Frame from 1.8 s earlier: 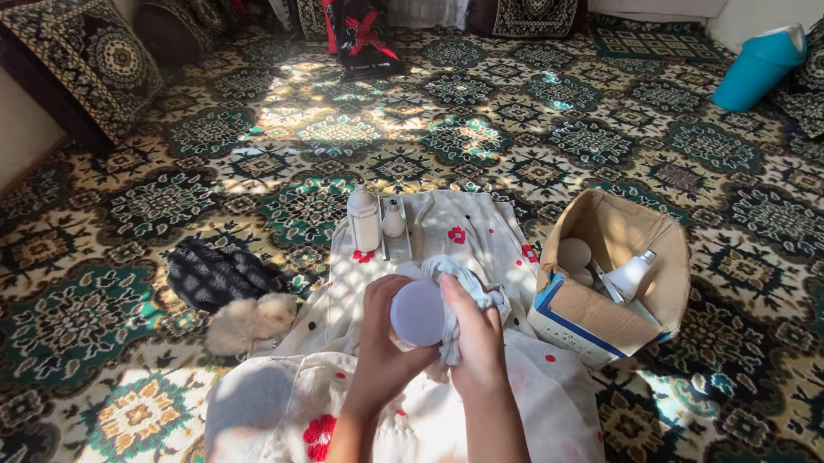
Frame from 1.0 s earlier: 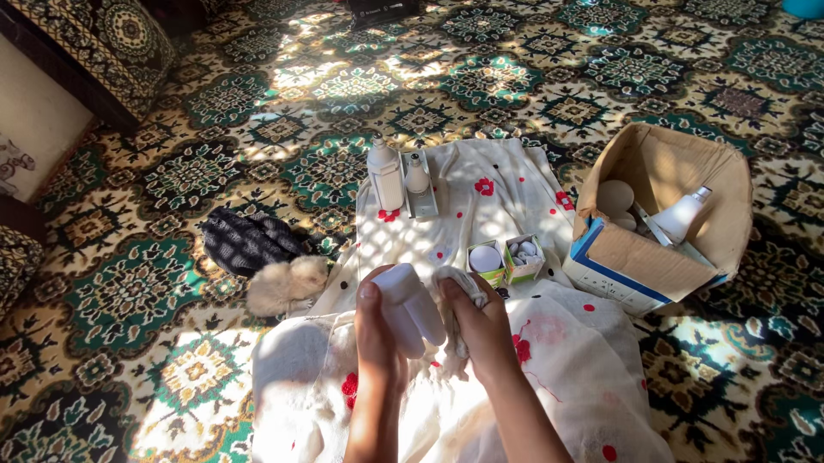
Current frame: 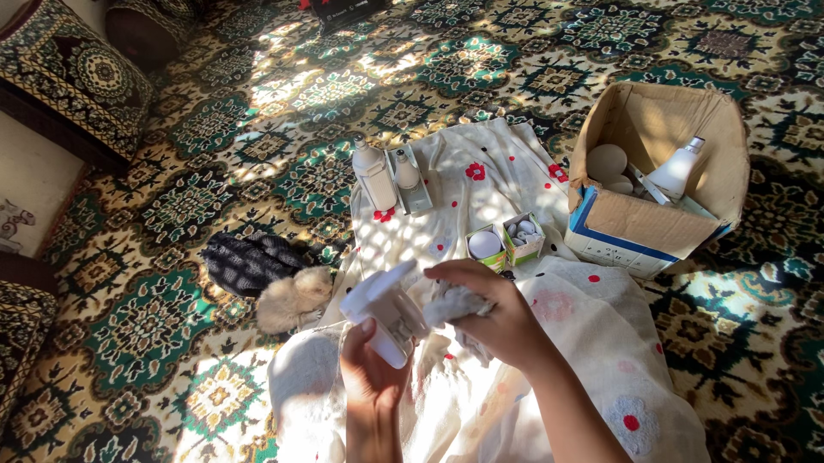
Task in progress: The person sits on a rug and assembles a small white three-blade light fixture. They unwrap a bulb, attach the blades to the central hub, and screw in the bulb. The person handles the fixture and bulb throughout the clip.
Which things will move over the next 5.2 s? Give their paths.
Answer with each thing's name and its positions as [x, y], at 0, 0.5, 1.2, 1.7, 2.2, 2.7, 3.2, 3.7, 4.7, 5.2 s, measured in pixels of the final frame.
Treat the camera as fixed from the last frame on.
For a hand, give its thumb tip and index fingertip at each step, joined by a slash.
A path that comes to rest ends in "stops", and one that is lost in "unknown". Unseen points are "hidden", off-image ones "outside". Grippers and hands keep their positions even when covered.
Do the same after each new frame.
white folding fan-blade LED bulb: [381, 306] [367, 295] [368, 288] [393, 294] [363, 303] [401, 286] [367, 274] [373, 278] [369, 290] [367, 291]
white wiping cloth: [455, 307] [435, 324] [421, 337] [463, 299] [425, 329] [457, 298] [414, 303] [490, 276] [461, 241] [438, 246]
left hand: [363, 318]/[382, 285] [372, 309]/[378, 288] [371, 306]/[389, 295] [397, 309]/[422, 306] [376, 314]/[401, 302] [408, 316]/[412, 308] [350, 298]/[365, 276] [381, 312]/[350, 274] [377, 316]/[350, 281] [374, 317]/[349, 281]
right hand: [450, 326]/[429, 278] [435, 333]/[411, 291] [418, 345]/[400, 289] [467, 299]/[448, 267] [425, 336]/[407, 292] [480, 304]/[449, 268] [413, 342]/[389, 321] [505, 275]/[503, 232] [447, 285]/[435, 255] [428, 303]/[403, 268]

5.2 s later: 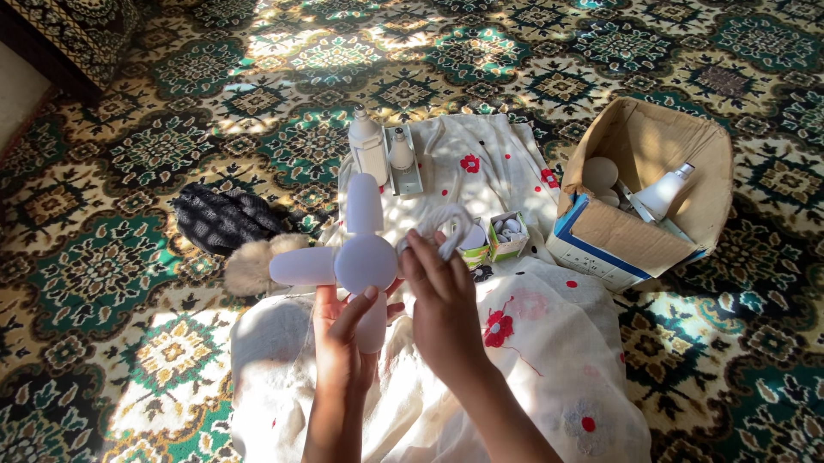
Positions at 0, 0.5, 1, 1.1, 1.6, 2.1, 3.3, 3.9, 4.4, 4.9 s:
white folding fan-blade LED bulb: [366, 265] [373, 270] [377, 266] [385, 270] [379, 270] [379, 269] [433, 318] [389, 277] [378, 280] [368, 280]
white wiping cloth: [445, 231] [445, 241] [452, 243] [453, 245] [456, 246] [460, 249] [498, 323] [474, 337] [435, 253] [429, 244]
left hand: [370, 291]/[348, 252] [376, 295]/[364, 263] [381, 290]/[365, 260] [385, 293]/[372, 261] [381, 294]/[367, 262] [382, 293]/[368, 263] [417, 347]/[422, 298] [391, 300]/[387, 268] [394, 302]/[378, 268] [377, 299]/[375, 274]
right hand: [424, 286]/[407, 248] [430, 289]/[409, 258] [430, 289]/[413, 259] [434, 287]/[417, 258] [436, 285]/[418, 259] [436, 300]/[419, 261] [514, 260]/[480, 242] [463, 283]/[458, 276] [414, 314]/[398, 265] [422, 295]/[402, 258]

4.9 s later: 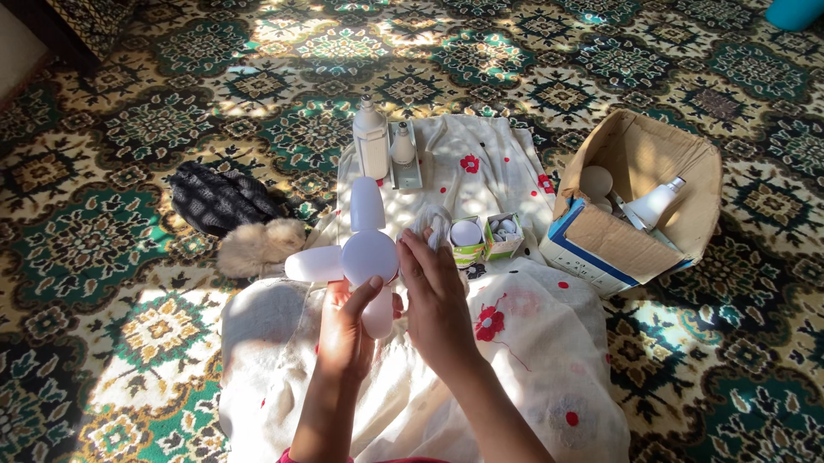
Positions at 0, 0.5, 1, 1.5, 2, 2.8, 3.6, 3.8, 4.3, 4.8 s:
white folding fan-blade LED bulb: [369, 260] [365, 259] [367, 260] [389, 264] [364, 244] [370, 263] [378, 271] [382, 272] [372, 270] [384, 274]
white wiping cloth: [433, 229] [454, 224] [469, 225] [453, 310] [430, 349] [475, 271] [457, 228] [458, 227] [434, 232] [454, 308]
left hand: [378, 278]/[376, 255] [371, 279]/[371, 253] [372, 280]/[372, 254] [387, 288]/[389, 263] [258, 310]/[344, 241] [371, 274]/[372, 254] [380, 282]/[378, 259] [385, 282]/[386, 262] [371, 280]/[382, 261] [382, 285]/[393, 264]
right hand: [421, 279]/[406, 240] [437, 269]/[422, 240] [450, 267]/[433, 239] [459, 274]/[448, 244] [422, 284]/[417, 273] [476, 267]/[490, 237] [447, 279]/[439, 234] [442, 280]/[434, 236] [430, 280]/[418, 239] [471, 268]/[456, 242]

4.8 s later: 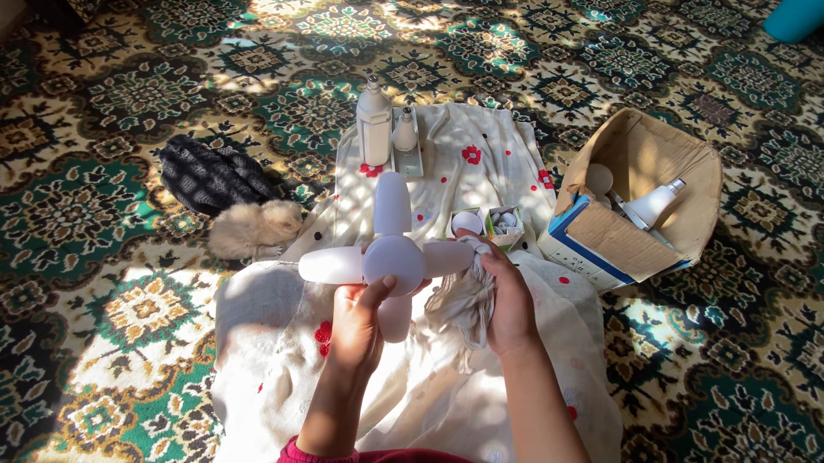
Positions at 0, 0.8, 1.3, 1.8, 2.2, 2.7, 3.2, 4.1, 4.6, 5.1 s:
white folding fan-blade LED bulb: [393, 265] [410, 245] [369, 251] [384, 267] [387, 267] [391, 266] [408, 256] [414, 262] [423, 264] [416, 266]
white wiping cloth: [461, 302] [464, 305] [436, 293] [431, 245] [441, 231] [458, 237] [453, 251] [450, 269] [453, 289] [439, 312]
left hand: [391, 277]/[401, 256] [405, 280]/[388, 250] [372, 271]/[383, 246] [386, 282]/[393, 256] [388, 283]/[401, 257] [393, 281]/[409, 266] [386, 263]/[407, 260] [396, 274]/[420, 289] [411, 276]/[427, 294] [374, 269]/[414, 285]
right hand: [481, 263]/[465, 236] [463, 259]/[473, 250] [414, 294]/[424, 283] [430, 288]/[428, 254] [438, 279]/[426, 236] [438, 291]/[426, 247] [418, 290]/[415, 268] [422, 284]/[423, 276] [430, 289]/[436, 284] [438, 274]/[440, 265]

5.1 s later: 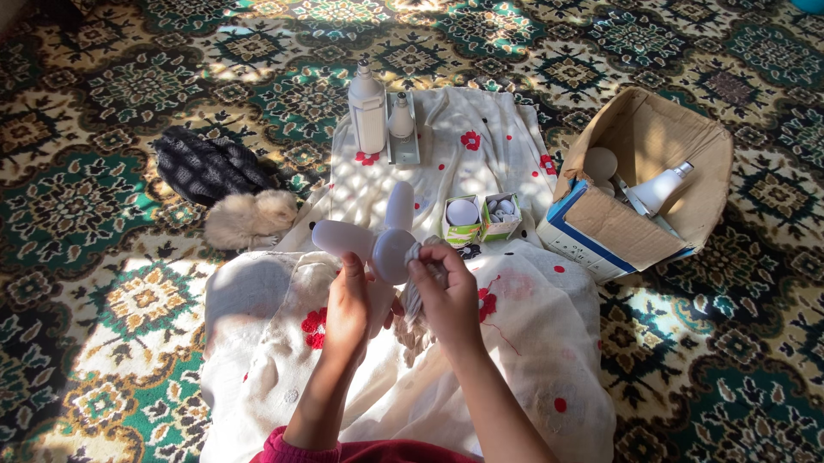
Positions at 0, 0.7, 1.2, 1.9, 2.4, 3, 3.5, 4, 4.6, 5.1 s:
white folding fan-blade LED bulb: [391, 255] [402, 253] [405, 262] [408, 260] [400, 246] [372, 251] [372, 252] [370, 252] [384, 264] [387, 261]
white wiping cloth: [415, 302] [428, 264] [435, 307] [449, 295] [426, 301] [442, 293] [456, 250] [444, 253] [422, 293] [434, 308]
left hand: [347, 258]/[391, 274] [370, 261]/[395, 284] [360, 262]/[391, 285] [358, 255]/[402, 276] [373, 272]/[388, 276] [356, 273]/[375, 271] [355, 270]/[373, 281] [355, 271]/[369, 275] [371, 282]/[378, 290] [370, 276]/[383, 282]
right hand: [413, 263]/[416, 253] [410, 265]/[414, 258] [437, 248]/[439, 243] [461, 253]/[446, 254] [429, 276]/[435, 255] [464, 272]/[465, 257] [436, 283]/[429, 240] [436, 285]/[426, 245] [430, 269]/[425, 261] [450, 270]/[442, 264]

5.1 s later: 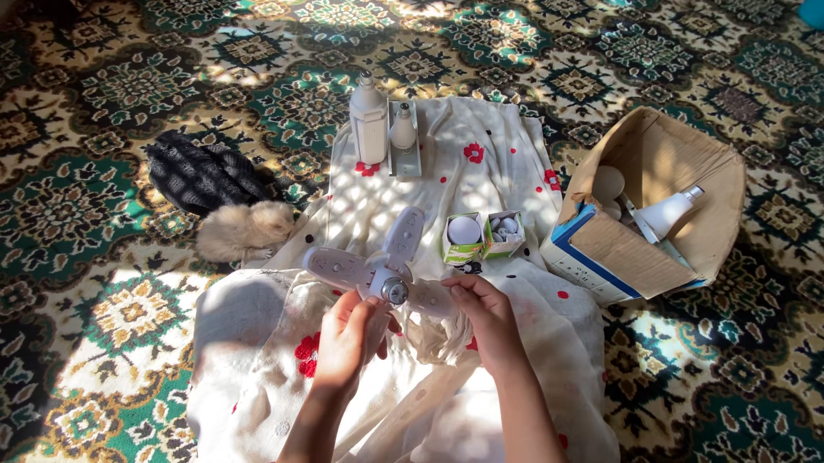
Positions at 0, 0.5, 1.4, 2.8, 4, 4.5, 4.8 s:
white folding fan-blade LED bulb: [389, 284] [417, 275] [431, 288] [386, 276] [375, 272] [388, 275] [378, 273]
white wiping cloth: [438, 332] [448, 317] [456, 332] [435, 325] [452, 306] [458, 292] [443, 319]
left hand: [372, 301]/[385, 306] [399, 291]/[405, 293] [412, 304]/[423, 309] [369, 296]/[387, 298] [360, 292]/[381, 291] [375, 294]/[397, 298] [365, 293]/[384, 300]
right hand: [455, 293]/[446, 286] [456, 290]/[452, 274] [464, 293]/[456, 285] [441, 291]/[440, 279] [447, 290]/[451, 287] [413, 306]/[414, 299] [441, 294]/[445, 289]

